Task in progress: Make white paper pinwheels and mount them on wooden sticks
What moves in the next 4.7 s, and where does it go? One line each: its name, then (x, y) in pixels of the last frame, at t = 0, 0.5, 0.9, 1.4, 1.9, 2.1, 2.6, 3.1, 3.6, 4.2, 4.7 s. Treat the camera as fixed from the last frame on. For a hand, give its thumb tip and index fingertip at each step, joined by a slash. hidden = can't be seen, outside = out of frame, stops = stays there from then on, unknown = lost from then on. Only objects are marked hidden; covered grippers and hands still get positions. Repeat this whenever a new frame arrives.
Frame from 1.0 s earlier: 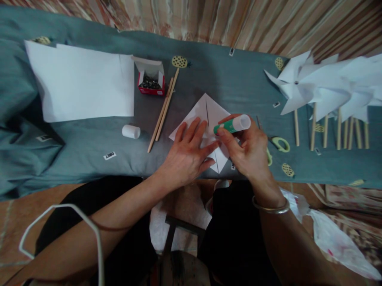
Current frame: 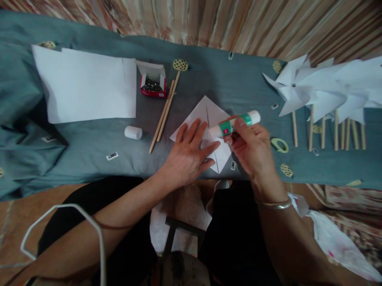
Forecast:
green and white glue stick: (234, 125) (255, 125) (240, 130) (212, 157) (212, 166) (210, 166) (204, 170) (192, 168) (143, 122) (138, 117) (138, 117)
white glue stick cap: (133, 133) (133, 133) (133, 133) (166, 156) (173, 168) (172, 167) (178, 168) (166, 169) (126, 131) (120, 127) (120, 127)
left hand: (211, 162)/(219, 145) (176, 141)/(182, 117) (136, 143)/(141, 122) (174, 169)/(175, 146) (186, 182)/(181, 156) (185, 183)/(180, 154) (185, 182)/(182, 156) (186, 179)/(183, 158) (138, 132)/(136, 122) (208, 167)/(214, 155) (210, 162)/(212, 159)
right hand: (235, 118)/(228, 124) (275, 117)/(254, 125) (253, 131)/(245, 132) (223, 161)/(217, 152) (225, 169)/(215, 155) (221, 170)/(213, 156) (213, 180)/(208, 162) (207, 180)/(197, 160) (241, 159)/(237, 147) (227, 171)/(219, 152) (222, 168)/(221, 151)

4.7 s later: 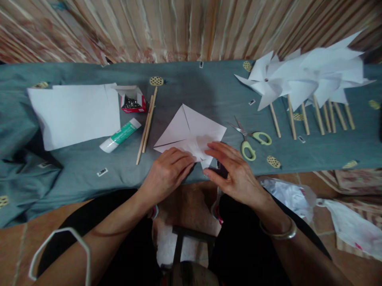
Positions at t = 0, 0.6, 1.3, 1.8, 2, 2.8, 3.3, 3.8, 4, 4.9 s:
left hand: (193, 166)/(195, 162) (189, 157)/(190, 157) (189, 157)/(192, 152) (189, 155)/(190, 150) (189, 155)/(190, 150) (188, 154)/(190, 150) (188, 154)/(190, 151) (188, 157)/(188, 148) (188, 159)/(190, 145) (180, 172)/(190, 165)
right hand: (205, 170)/(203, 154) (198, 153)/(196, 155) (199, 148)/(195, 151) (198, 147)/(196, 150) (198, 147)/(196, 149) (197, 149)/(189, 142) (197, 149)/(181, 140) (221, 138)/(215, 121) (221, 138)/(217, 119) (219, 151)/(213, 130)

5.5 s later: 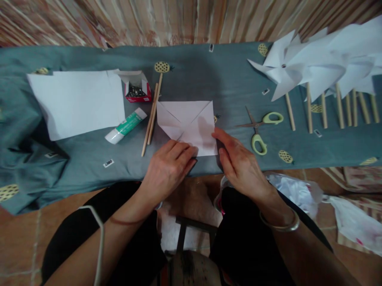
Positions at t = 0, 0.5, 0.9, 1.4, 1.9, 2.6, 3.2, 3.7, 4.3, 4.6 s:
left hand: (195, 159)/(196, 151) (190, 157)/(192, 152) stops
right hand: (223, 152)/(212, 132) (219, 147)/(209, 135) (201, 142)/(199, 141) (199, 139)/(198, 140) (196, 137)/(195, 139) (196, 137)/(194, 138) (196, 138)/(187, 137) (193, 141)/(178, 136) (193, 142)/(175, 134) (213, 127)/(203, 109)

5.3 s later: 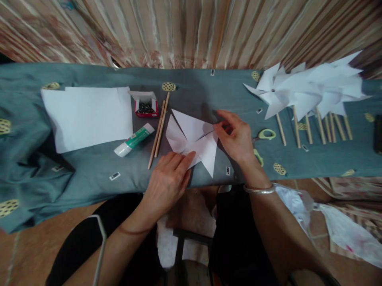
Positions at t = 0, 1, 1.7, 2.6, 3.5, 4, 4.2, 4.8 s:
white slit paper square for a pinwheel: (192, 142) (194, 149) (192, 154) (193, 154) (190, 154) stops
left hand: (188, 168)/(194, 154) (201, 176)/(204, 166) (194, 182)/(199, 177) (192, 190)/(201, 179) (195, 190)/(201, 178) (192, 189)/(199, 177) stops
right hand: (216, 126)/(213, 112) (228, 165)/(218, 150) (215, 174)/(207, 170) (201, 169)/(201, 164) (200, 170)/(197, 164) (199, 169)/(195, 165) stops

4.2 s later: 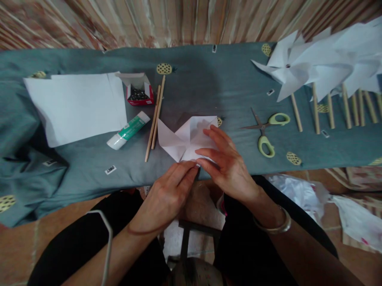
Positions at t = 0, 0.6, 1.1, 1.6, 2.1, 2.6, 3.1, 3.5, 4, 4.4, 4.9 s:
left hand: (193, 183)/(200, 169) (190, 181)/(201, 170) (189, 180)/(199, 169) (191, 181)/(199, 171) (192, 182)/(200, 172) (192, 181)/(198, 172) (191, 181)/(198, 172) (191, 181)/(198, 173) (191, 181)/(199, 173) (190, 180)/(198, 172) (180, 173)/(187, 169)
right hand: (199, 160)/(195, 156) (199, 161)/(193, 155) (199, 162)/(192, 155) (198, 163)/(192, 157) (198, 163)/(192, 157) (199, 161)/(190, 156) (202, 160)/(189, 155) (197, 159)/(185, 155) (196, 159)/(181, 156) (211, 130)/(204, 109) (219, 130)/(213, 116)

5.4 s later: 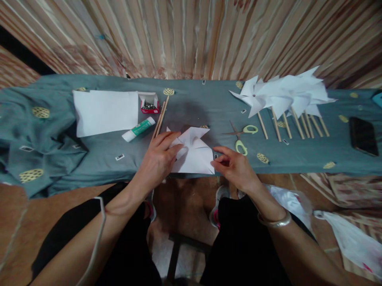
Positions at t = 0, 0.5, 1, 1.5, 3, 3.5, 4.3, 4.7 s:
left hand: (177, 152)/(185, 148) (193, 169)/(196, 164) (190, 172)/(194, 166) (189, 175)/(195, 167) (190, 169)/(195, 160) stops
right hand: (213, 162)/(210, 151) (215, 161)/(213, 155) (203, 163)/(199, 163) (198, 156)/(197, 159) (197, 151)/(195, 156) (197, 153)/(196, 157) (195, 153)/(190, 154) (194, 153)/(187, 150)

